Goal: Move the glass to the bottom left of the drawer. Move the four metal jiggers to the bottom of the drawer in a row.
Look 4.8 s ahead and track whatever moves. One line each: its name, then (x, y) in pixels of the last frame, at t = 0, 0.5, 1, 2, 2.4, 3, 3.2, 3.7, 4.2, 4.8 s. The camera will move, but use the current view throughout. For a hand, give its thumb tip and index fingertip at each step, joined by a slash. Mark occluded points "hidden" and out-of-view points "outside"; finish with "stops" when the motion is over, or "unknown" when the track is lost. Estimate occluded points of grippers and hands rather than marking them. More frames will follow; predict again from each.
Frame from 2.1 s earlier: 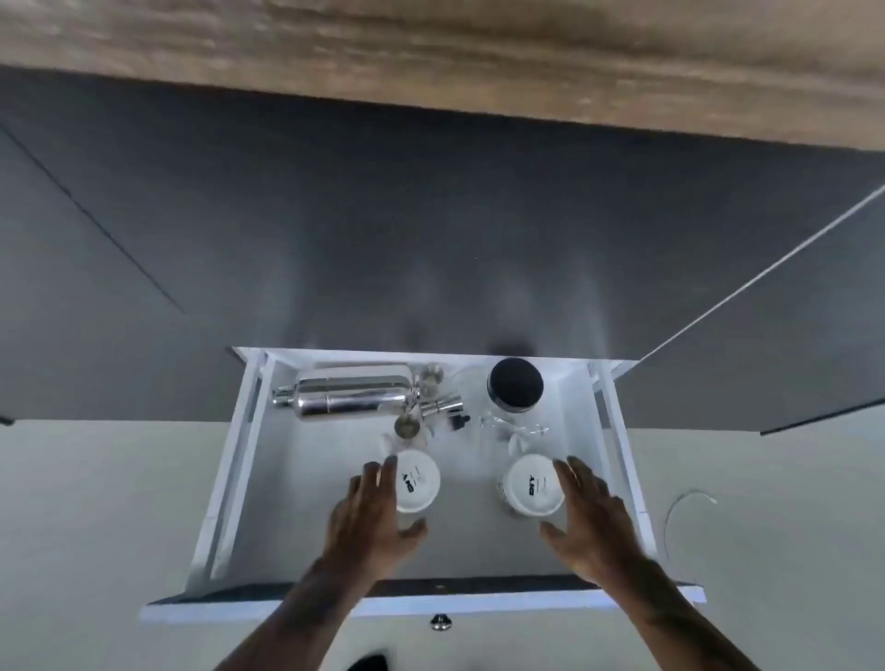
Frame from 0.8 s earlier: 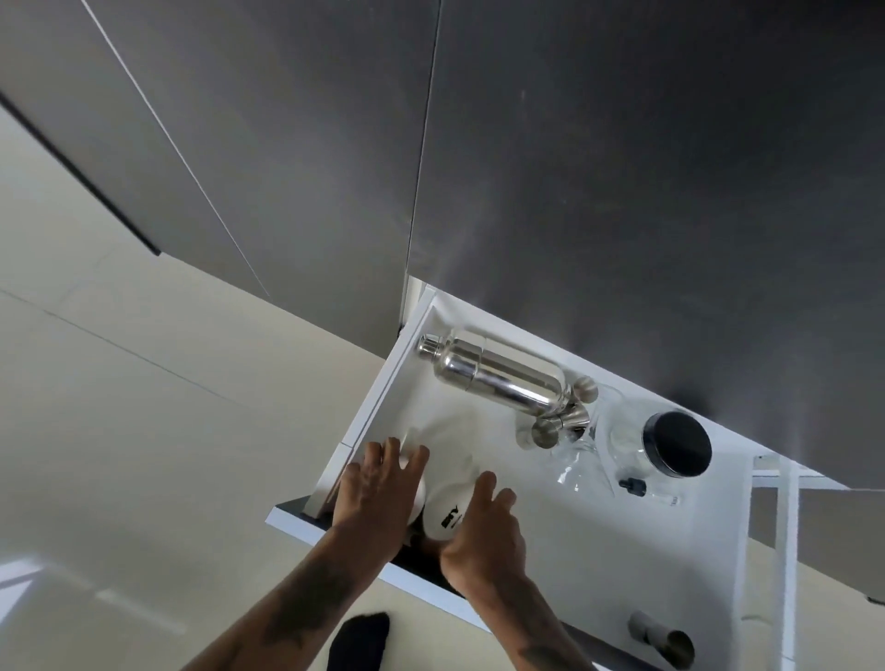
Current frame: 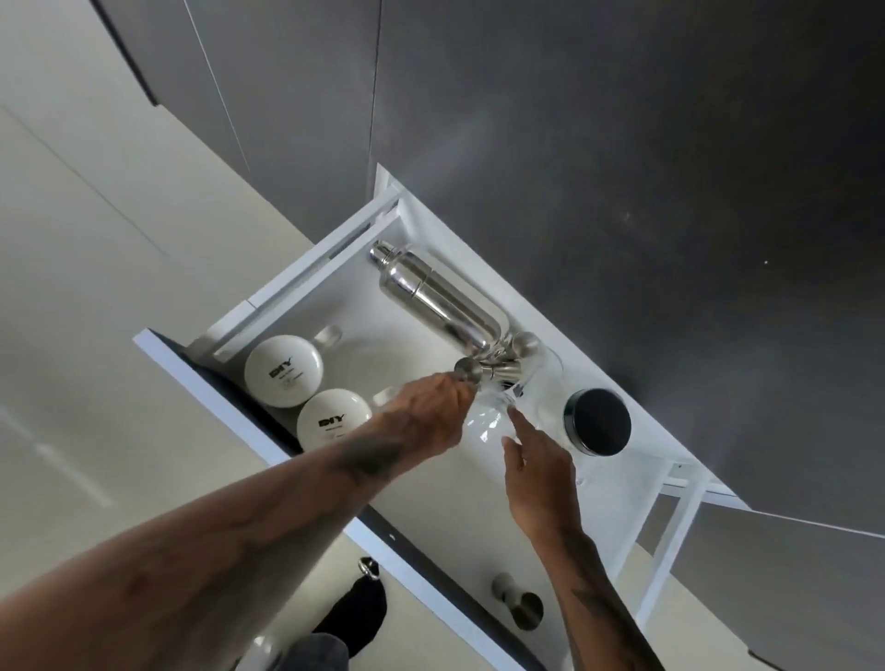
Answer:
clear martini glass: (509, 401) (517, 453) (487, 515) (450, 527) (474, 536) (455, 525) (437, 500) (414, 486) stops
metal jigger: (467, 371) (467, 371) (467, 371) (467, 371) (467, 371) (467, 371) (467, 371) (467, 371) (469, 355) (498, 504)
metal jigger: (501, 371) (501, 371) (501, 371) (501, 371) (501, 371) (501, 371) (501, 371) (501, 371) (488, 375) (507, 532)
small dropper bottle with black cap: (503, 407) (503, 407) (503, 407) (503, 407) (426, 437) (442, 386) (451, 410) stops
left hand: (456, 398)/(471, 384) (510, 406)/(501, 423) (515, 404)/(527, 433) (435, 503)/(446, 507) (424, 414)/(446, 407) (423, 377)/(433, 357) (427, 391)/(425, 401) (394, 468)/(394, 462) (470, 381)/(480, 333) (502, 498)/(505, 475)
right hand: (510, 436)/(511, 401) (560, 484)/(565, 455) (520, 614)/(508, 587) (472, 527)/(465, 513) (504, 533)/(495, 527) (488, 525)/(480, 513) (465, 501)/(454, 495) (439, 498)/(434, 482) (507, 394)/(504, 363) (489, 533)/(508, 516)

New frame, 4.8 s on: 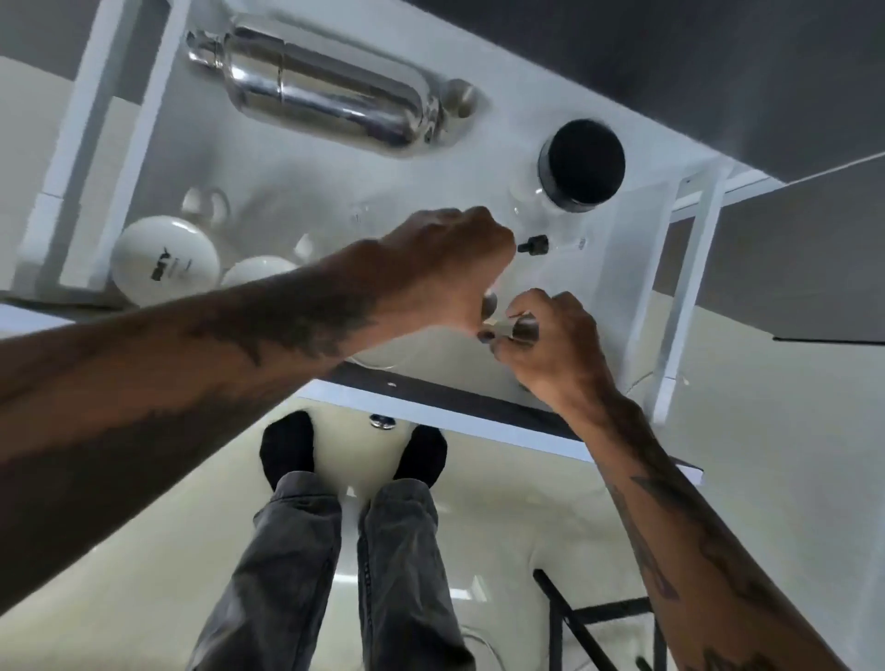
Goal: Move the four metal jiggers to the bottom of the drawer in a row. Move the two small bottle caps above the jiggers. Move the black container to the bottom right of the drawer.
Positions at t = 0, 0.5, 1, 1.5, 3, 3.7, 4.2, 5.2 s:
metal jigger: (487, 304) (441, 379) (437, 368) stops
metal jigger: (512, 329) (481, 375) (472, 378) stops
metal jigger: hidden hidden (557, 382) (443, 316) (445, 332) stops
metal jigger: (456, 101) (456, 101) (456, 101) (456, 101) (483, 338) stops
small dropper bottle with black cap: (397, 228) (397, 228) (397, 228) hidden (380, 254) (399, 251) (453, 292) (466, 290)
small dropper bottle with black cap: (548, 245) (548, 245) (548, 245) (548, 245) (548, 245) (574, 246) (479, 300) (477, 310)
clear jar with black lid: (577, 170) (577, 170) (577, 170) (577, 170) (577, 170) (577, 170) (577, 170) (581, 225)
left hand: (488, 295)/(484, 270) (446, 339)/(456, 324) (468, 312)/(470, 307) (445, 305)/(442, 299) (372, 206)/(359, 199) (392, 248)/(407, 244) (439, 311)/(462, 289) (320, 154)/(357, 65)
right hand: (493, 338)/(508, 314) (476, 375)/(467, 342) (568, 374)/(554, 365) (447, 317)/(447, 316) (472, 324)/(470, 321) (562, 279)/(562, 256) (487, 302)/(483, 297) (581, 273)/(606, 219)

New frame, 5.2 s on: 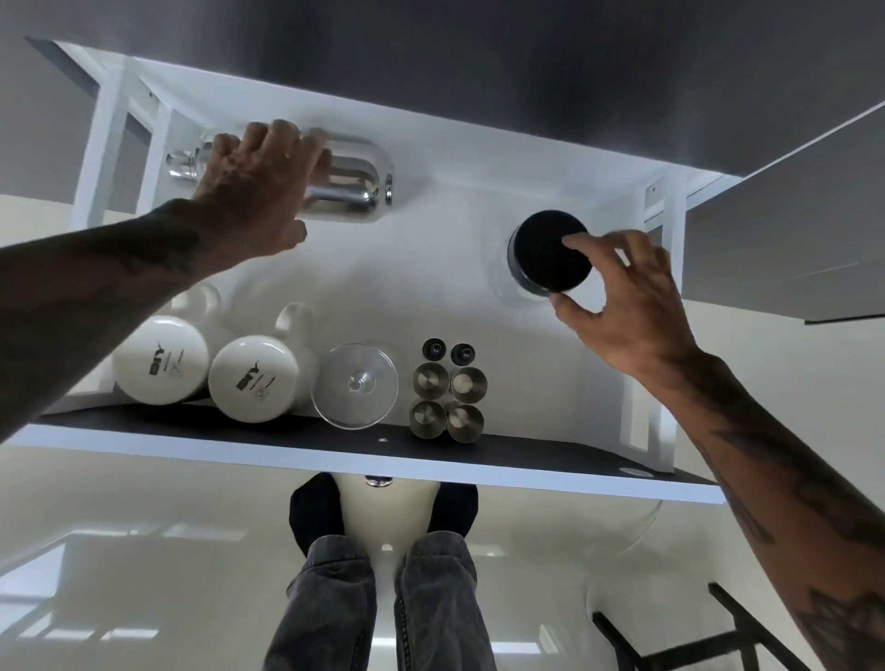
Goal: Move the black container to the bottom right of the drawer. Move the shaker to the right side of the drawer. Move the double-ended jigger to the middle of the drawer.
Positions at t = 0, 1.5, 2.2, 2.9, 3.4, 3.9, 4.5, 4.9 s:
metal jigger: (430, 379) (430, 379) (425, 356) (420, 334) (418, 339) (426, 354) (421, 360) (421, 360)
small dropper bottle with black cap: (434, 350) (434, 350) (434, 350) (434, 350) (434, 350) (434, 350) (449, 335) (453, 345)
clear jar with black lid: (549, 253) (514, 406) stops
steel cocktail shaker: (293, 177) (538, 259) (603, 324) (594, 323) stops
left hand: (291, 235)/(311, 154) (481, 268)/(540, 185) (582, 280)/(578, 276) (429, 320)/(418, 314) (419, 372)/(407, 348) (421, 374)/(417, 359) (451, 348)/(457, 329) (454, 351)/(459, 341)
right hand: (556, 300)/(570, 244) (531, 286)/(567, 206) unknown

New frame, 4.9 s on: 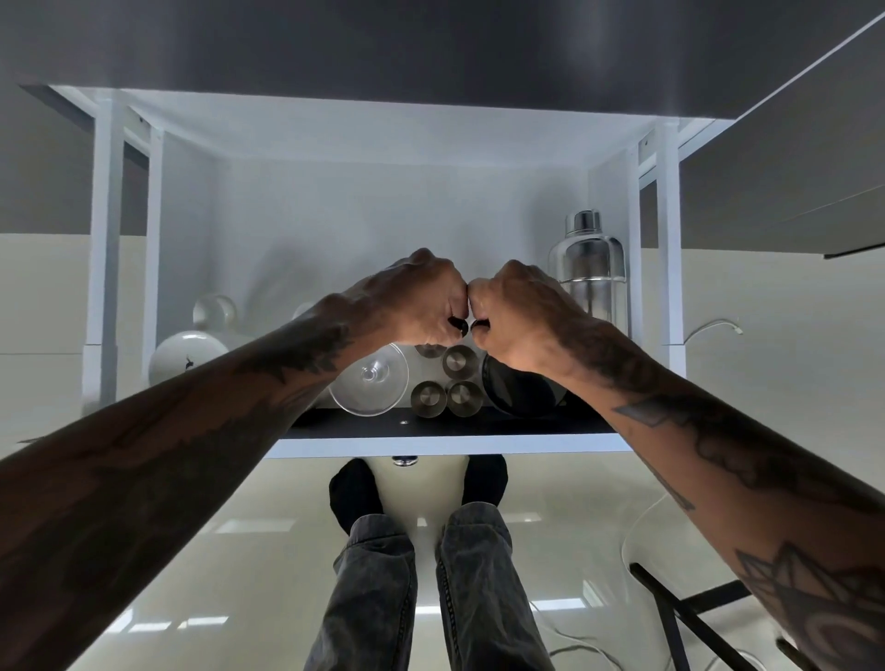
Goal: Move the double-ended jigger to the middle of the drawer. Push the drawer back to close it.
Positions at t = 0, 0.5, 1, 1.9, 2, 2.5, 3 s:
white drawer with dark front: (391, 284) (391, 284) (391, 284) (391, 284) (391, 284) (384, 173) (388, 122)
left hand: (459, 333)/(463, 322) (465, 331)/(447, 284) (210, 307)/(161, 242) (374, 438)/(325, 358) (385, 426)/(328, 347) (378, 300)/(334, 222) (392, 231)/(356, 143)
right hand: (474, 322)/(478, 307) (464, 324)/(477, 281) (569, 324)/(602, 280) (513, 359)/(535, 294) (451, 408)/(477, 334) (434, 294)/(469, 224) (402, 222)/(431, 145)

